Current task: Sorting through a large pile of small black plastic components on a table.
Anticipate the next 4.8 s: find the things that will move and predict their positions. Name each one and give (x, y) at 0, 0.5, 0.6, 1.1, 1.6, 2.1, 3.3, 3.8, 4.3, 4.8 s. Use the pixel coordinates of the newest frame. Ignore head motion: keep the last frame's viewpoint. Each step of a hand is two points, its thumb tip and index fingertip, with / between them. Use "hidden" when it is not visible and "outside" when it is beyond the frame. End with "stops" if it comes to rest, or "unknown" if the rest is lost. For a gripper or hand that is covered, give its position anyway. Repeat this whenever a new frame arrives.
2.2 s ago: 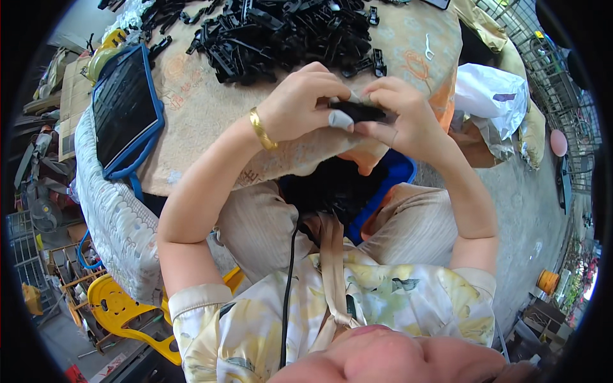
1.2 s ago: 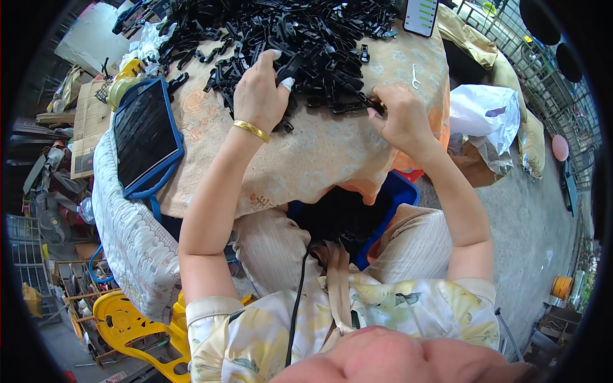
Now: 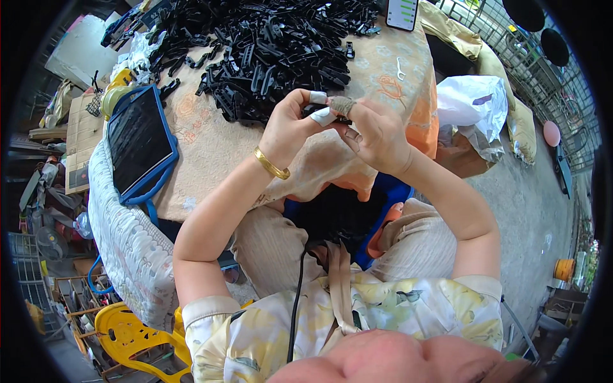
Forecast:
black plastic clip: (326, 113) (330, 109) (331, 104) (336, 115) (340, 117) (339, 167) hidden hidden hidden hidden
black plastic clip: hidden hidden hidden hidden hidden (333, 102) (322, 104) (324, 103) (332, 110) (337, 117)
left hand: (331, 112)/(327, 98) (332, 112)/(330, 95) (331, 111)/(329, 92) (329, 123)/(326, 104) (328, 131)/(331, 109) (286, 83)/(269, 74) (287, 83)/(288, 77) (315, 113)/(322, 100) (326, 118)/(327, 102) (311, 124)/(327, 106)
right hand: (340, 127)/(337, 105) (342, 121)/(350, 99) (343, 116)/(353, 90) (346, 132)/(349, 108) (349, 134)/(346, 116) (356, 165)/(359, 144) (335, 112)/(332, 101) (343, 112)/(345, 103) (342, 119)/(347, 93) (346, 131)/(353, 114)

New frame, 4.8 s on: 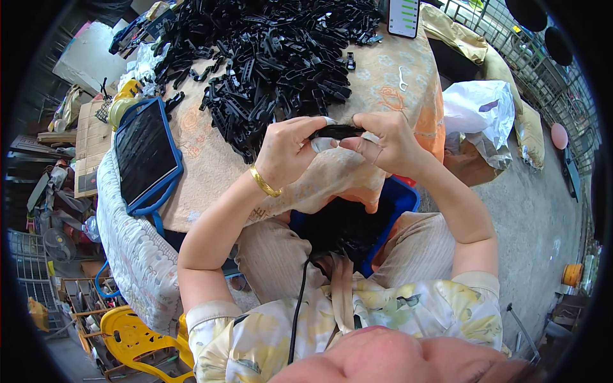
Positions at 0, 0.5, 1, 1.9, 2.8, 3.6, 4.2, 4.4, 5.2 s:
black plastic clip: (337, 132) (352, 172) hidden hidden hidden hidden hidden hidden hidden
black plastic clip: hidden hidden hidden (313, 125) (330, 123) (337, 133) (347, 158) (346, 158) (340, 154)
left hand: (312, 140)/(327, 121) (309, 124)/(307, 110) (262, 108)/(257, 103) (310, 114)/(320, 116) (322, 128)/(329, 117) (313, 143)/(327, 125) (334, 164)/(345, 150) (334, 169)/(341, 152) (298, 111)/(288, 99)
right hand: (345, 147)/(352, 129) (363, 182)/(366, 160) (339, 101)/(337, 90) (340, 132)/(334, 121) (337, 131)/(336, 118) (341, 150)/(344, 136) (399, 56)/(406, 47) (411, 44)/(429, 36) (414, 26)/(420, 34)

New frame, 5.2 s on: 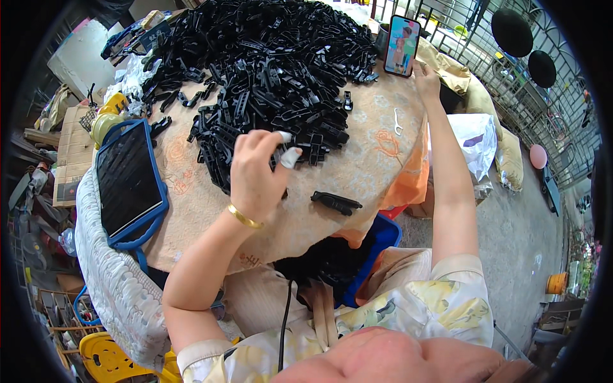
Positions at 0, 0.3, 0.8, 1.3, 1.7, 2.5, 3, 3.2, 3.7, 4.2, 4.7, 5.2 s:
black plastic clip: (335, 202) (335, 202) (335, 202) (339, 206) (342, 227) stops
black plastic clip: hidden hidden hidden (296, 150) (317, 154) (328, 165) (331, 174) (330, 170) (335, 223) hidden hidden hidden
black plastic clip: hidden hidden hidden hidden hidden hidden hidden hidden hidden (313, 152) (307, 151) (328, 159)
left hand: (294, 153)/(284, 139) (284, 155)/(273, 132) (273, 173)/(283, 164) (287, 140)/(287, 125) (311, 157)/(309, 141) (323, 176)/(323, 148) (323, 182)/(324, 162) (329, 181)/(328, 161) (330, 202)/(329, 185) (294, 140)/(297, 130) (292, 159)/(299, 153) (299, 146)/(304, 133)
right hand: (408, 62)/(412, 69) (385, 89)/(386, 83) (343, 139)/(342, 120) (346, 184)/(347, 177) (334, 159)/(331, 150) (334, 193)/(339, 156) (337, 191)/(346, 175) (337, 188)/(346, 174) (337, 147)/(339, 132) (333, 149)/(337, 130) (341, 168)/(330, 154) (345, 167)/(341, 151)

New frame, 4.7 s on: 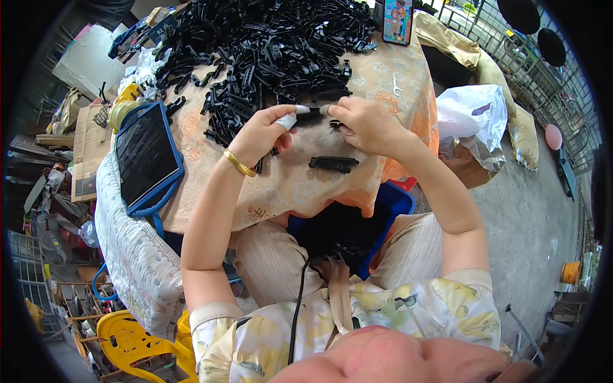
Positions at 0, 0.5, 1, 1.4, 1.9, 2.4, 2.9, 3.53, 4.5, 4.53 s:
black plastic clip: (310, 115) (328, 119) (314, 117) (321, 127) (327, 130) (337, 153) stops
left hand: (296, 122)/(304, 118) (301, 109)/(306, 98) (317, 123)/(316, 119) (306, 138)/(314, 120) (315, 142)/(321, 121) (326, 154)/(324, 140) (310, 135)/(312, 113) (297, 130)/(311, 117) (274, 92)/(278, 82) (275, 93)/(281, 84)
right hand: (344, 130)/(332, 116) (344, 125)/(340, 110) (335, 130)/(332, 121) (332, 143)/(331, 119) (337, 144)/(347, 130) (364, 85)/(364, 75) (383, 56)/(400, 45) (378, 58)/(382, 54) (318, 107)/(314, 88) (316, 111)/(311, 93)

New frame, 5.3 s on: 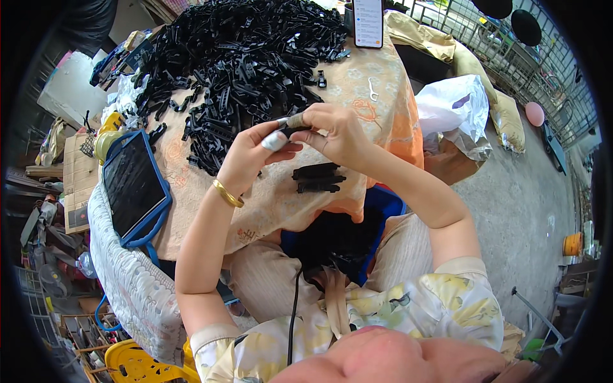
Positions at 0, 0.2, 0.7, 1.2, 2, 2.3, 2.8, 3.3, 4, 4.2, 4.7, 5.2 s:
black plastic clip: (290, 130) (290, 140) (293, 141) (293, 143) hidden hidden hidden hidden hidden hidden hidden hidden
black plastic clip: hidden hidden hidden hidden (301, 133) (309, 131) (278, 131) (286, 133) (293, 138) (295, 138) (290, 133) (311, 174)
left hand: (281, 130)/(291, 125) (289, 139)/(292, 129) (290, 151)/(290, 133) (294, 153)/(292, 134) (261, 134)/(266, 121) (253, 120)/(252, 115) (271, 125)/(281, 121) (287, 142)/(284, 123) (282, 146)/(289, 124) (273, 147)/(289, 123) (287, 145)/(290, 123) (282, 135)/(275, 131)
right hand: (297, 136)/(297, 126) (295, 147)/(295, 135) (303, 158)/(302, 136) (313, 150)/(310, 135) (307, 124)/(310, 117) (313, 117)/(314, 108) (295, 134)/(291, 124) (298, 137)/(298, 120) (307, 152)/(311, 133) (305, 150)/(309, 130) (309, 144)/(305, 111) (306, 130)/(304, 121)

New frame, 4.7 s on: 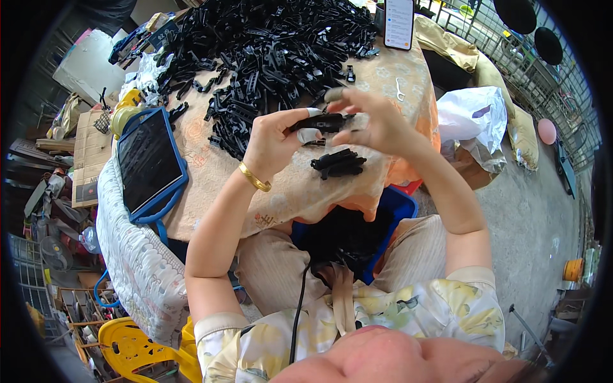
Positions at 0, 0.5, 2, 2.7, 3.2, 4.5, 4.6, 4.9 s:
black plastic clip: (318, 123) (335, 165) (335, 165) (335, 165) (335, 165) hidden hidden hidden
black plastic clip: hidden (318, 107) (301, 118) (320, 126) (321, 131) (345, 175) stops
long black plastic clip piece: hidden hidden hidden hidden hidden (289, 98) (298, 101) (309, 116)
short black plastic clip piece: hidden hidden hidden hidden hidden (312, 122) (312, 124) (325, 116)
left hand: (313, 134)/(318, 112) (309, 124)/(301, 119) (313, 127)/(306, 107) (315, 137)/(312, 114) (323, 140)/(320, 124) (280, 99)/(284, 91) (283, 100)/(289, 93) (305, 113)/(313, 108)
right hand: (336, 135)/(335, 103) (332, 121)/(331, 112) (314, 124)/(322, 113) (332, 138)/(330, 123) (340, 121)/(334, 109) (321, 128)/(312, 113) (321, 129)/(312, 114) (328, 122)/(323, 113)

